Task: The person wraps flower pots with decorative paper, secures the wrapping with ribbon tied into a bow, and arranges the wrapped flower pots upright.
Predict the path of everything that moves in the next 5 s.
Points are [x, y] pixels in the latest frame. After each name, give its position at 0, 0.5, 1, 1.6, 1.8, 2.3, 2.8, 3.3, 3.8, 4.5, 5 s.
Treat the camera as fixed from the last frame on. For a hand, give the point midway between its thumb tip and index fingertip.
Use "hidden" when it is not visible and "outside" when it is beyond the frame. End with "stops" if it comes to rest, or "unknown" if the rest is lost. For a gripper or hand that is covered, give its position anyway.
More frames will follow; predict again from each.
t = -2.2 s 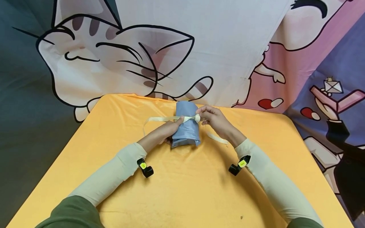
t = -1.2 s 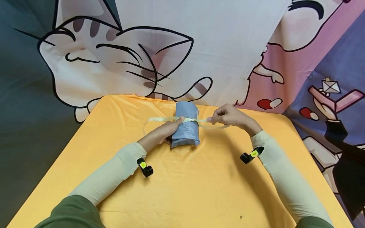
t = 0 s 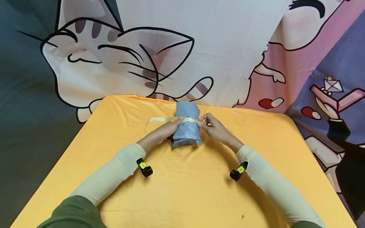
left hand: [182, 126] [176, 125] [175, 122] [178, 118] [180, 119] [176, 122] [174, 123] [175, 123] [176, 123] [175, 121] [174, 114]
right hand: [199, 123] [200, 125] [198, 127] [200, 128] [201, 129] [206, 130] [208, 131] [206, 130] [199, 112] [187, 119] [191, 117]

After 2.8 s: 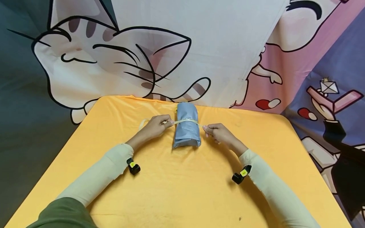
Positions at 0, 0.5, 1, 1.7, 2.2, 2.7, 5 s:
left hand: [171, 124] [172, 125] [173, 125] [172, 123] [171, 115] [180, 111] [186, 116]
right hand: [205, 132] [204, 131] [196, 113] [184, 120] [188, 118] [187, 118] [235, 124]

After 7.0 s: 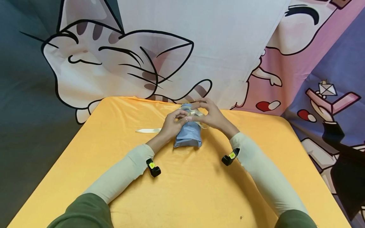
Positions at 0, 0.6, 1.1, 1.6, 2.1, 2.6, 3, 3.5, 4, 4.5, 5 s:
left hand: [189, 117] [187, 116] [187, 116] [185, 116] [181, 110] [153, 111] [146, 116] [145, 111] [169, 109] [186, 110] [177, 120]
right hand: [190, 112] [187, 118] stops

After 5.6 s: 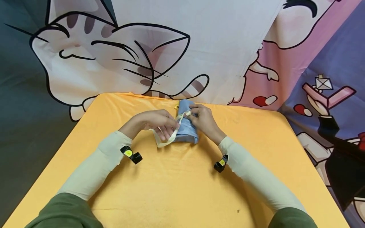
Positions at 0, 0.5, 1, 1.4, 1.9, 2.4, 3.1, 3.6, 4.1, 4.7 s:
left hand: [176, 130] [194, 145] unknown
right hand: [186, 114] [186, 115] [188, 115] [187, 115] [187, 116] [186, 114] [193, 122] [198, 124] [203, 121] [192, 118]

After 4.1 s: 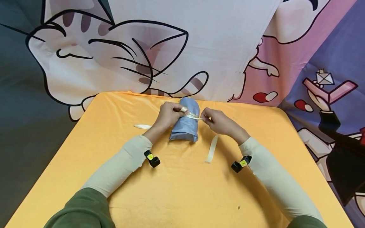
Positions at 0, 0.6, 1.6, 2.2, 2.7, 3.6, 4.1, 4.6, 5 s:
pale yellow satin ribbon: [189, 115] [189, 115] [188, 113] [186, 112] [184, 113] [184, 111] [182, 110] stops
right hand: [202, 119] [192, 116] [195, 111] [186, 116] [186, 114] [187, 115] [186, 109] stops

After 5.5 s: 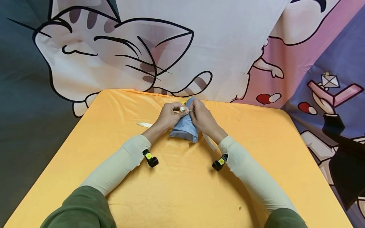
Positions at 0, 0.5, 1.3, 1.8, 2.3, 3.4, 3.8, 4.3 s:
left hand: [188, 111] [187, 111] [187, 113] [184, 114] [182, 112] [178, 112] [178, 112] [176, 109]
right hand: [190, 109] [189, 109] [193, 106] [188, 105] [189, 109] [202, 114] [203, 115] [208, 110]

